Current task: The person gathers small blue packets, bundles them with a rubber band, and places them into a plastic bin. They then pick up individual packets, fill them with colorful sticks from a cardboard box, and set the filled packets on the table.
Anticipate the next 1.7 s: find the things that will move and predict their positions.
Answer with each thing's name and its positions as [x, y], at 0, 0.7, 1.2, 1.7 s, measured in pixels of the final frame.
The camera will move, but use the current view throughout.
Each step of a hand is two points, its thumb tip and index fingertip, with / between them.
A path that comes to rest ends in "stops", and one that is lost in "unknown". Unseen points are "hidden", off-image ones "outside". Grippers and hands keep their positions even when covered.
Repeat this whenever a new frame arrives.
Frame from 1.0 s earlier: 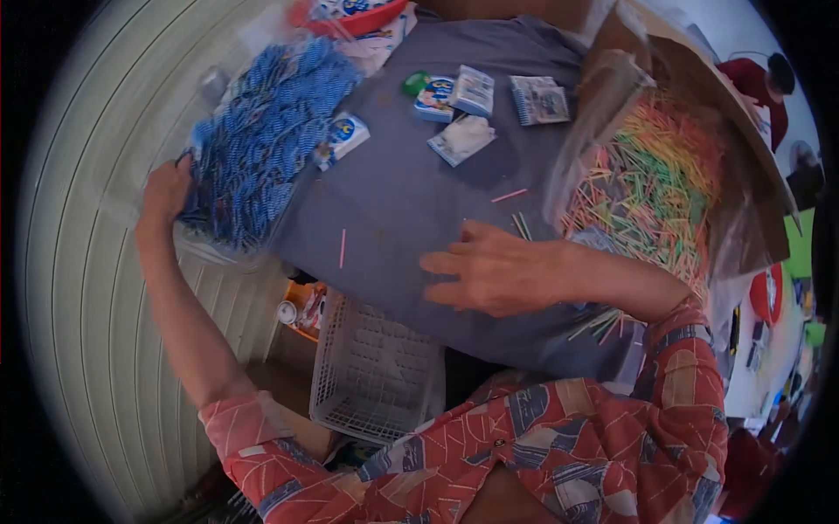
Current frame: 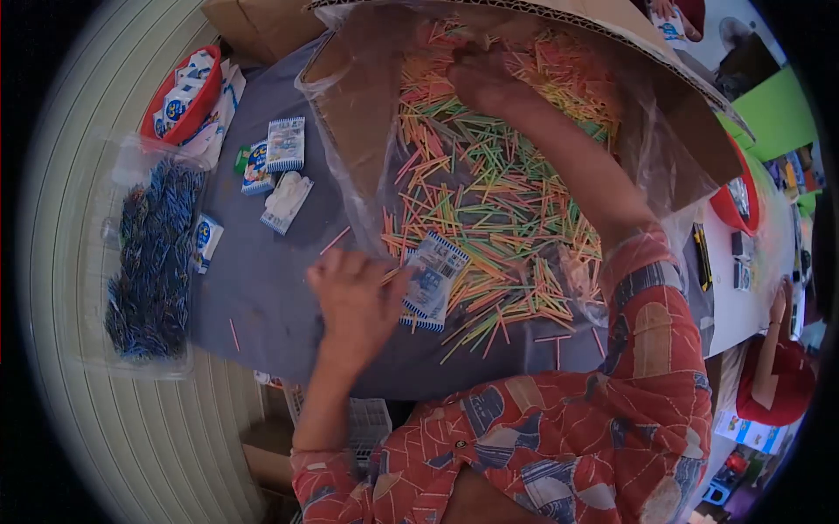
small blue and clear packet: [434, 270] [421, 269] [427, 275] [444, 256]
small bunch of colorful sticks: hidden [443, 55] [518, 97] [538, 187]
left hand: [403, 278]/[388, 267] [432, 293]/[432, 287] [424, 304]/[421, 295] [438, 279]/[430, 272]
right hand: [462, 85]/[454, 81] [446, 68]/[444, 40] [491, 87]/[480, 98] [502, 167]/[450, 191]

